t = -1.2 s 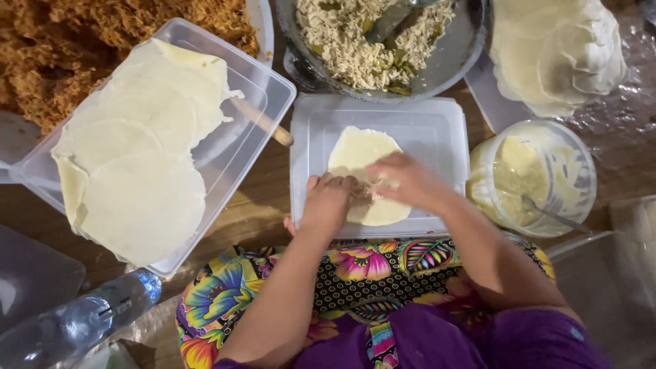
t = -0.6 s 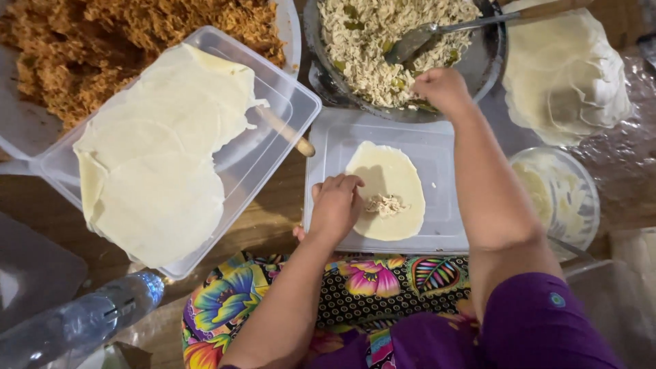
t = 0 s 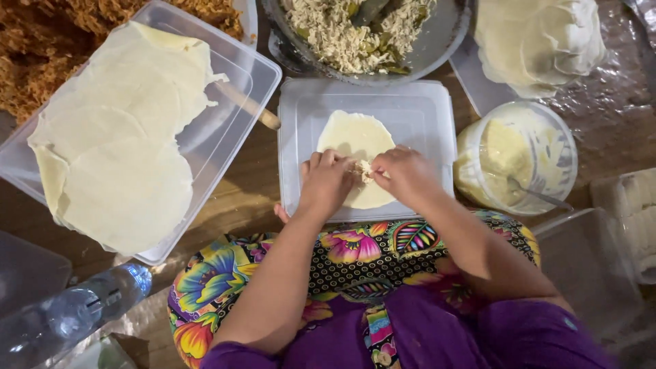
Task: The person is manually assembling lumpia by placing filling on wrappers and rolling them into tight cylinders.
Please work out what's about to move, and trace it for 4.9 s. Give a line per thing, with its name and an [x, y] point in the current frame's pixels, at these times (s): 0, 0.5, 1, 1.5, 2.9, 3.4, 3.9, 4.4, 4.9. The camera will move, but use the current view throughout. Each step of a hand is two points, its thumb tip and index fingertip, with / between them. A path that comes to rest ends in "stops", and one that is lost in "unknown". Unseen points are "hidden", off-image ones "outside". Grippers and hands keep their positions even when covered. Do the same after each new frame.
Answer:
small metal sauce spoon: [533, 193] [533, 193] [533, 193] [542, 181] [430, 171] [512, 191] stops
left hand: [351, 178]/[353, 167] [357, 189]/[356, 170] [371, 183]/[373, 162] [364, 168]/[361, 154] [334, 173]/[326, 166] [348, 210]/[341, 206] [344, 191]/[343, 192] [339, 176]/[338, 173] [327, 193]/[322, 187]
right hand: [379, 176]/[380, 171] [375, 185]/[370, 170] [473, 151]/[467, 148] [553, 189]/[552, 191] [454, 192]/[452, 188] [527, 193]/[533, 198] [385, 194]/[390, 191] [355, 191]/[353, 174] [351, 190]/[346, 180]

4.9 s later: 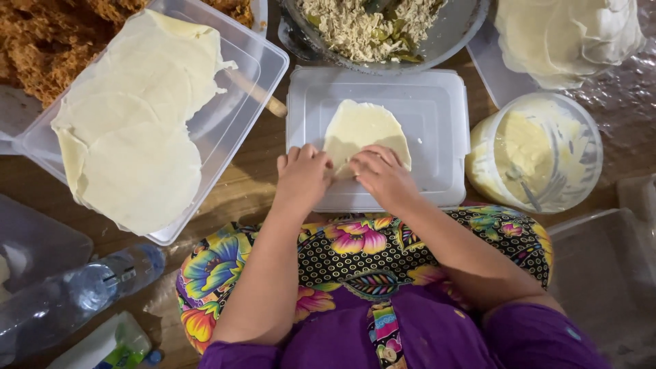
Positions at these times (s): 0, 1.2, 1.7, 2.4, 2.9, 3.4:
round pale lumpia wrapper: [366, 140] [367, 138] [367, 139] [367, 130] [368, 119] [364, 112]
left hand: [332, 177]/[327, 171] [367, 174]/[368, 162] [362, 183]/[361, 162] [363, 161]/[356, 147] [359, 128]/[364, 123] [357, 129]/[363, 107]
right hand: [356, 175]/[352, 164] [385, 171]/[381, 171] [375, 176]/[375, 162] [384, 159]/[384, 148] [391, 129]/[383, 123] [384, 131]/[382, 115]

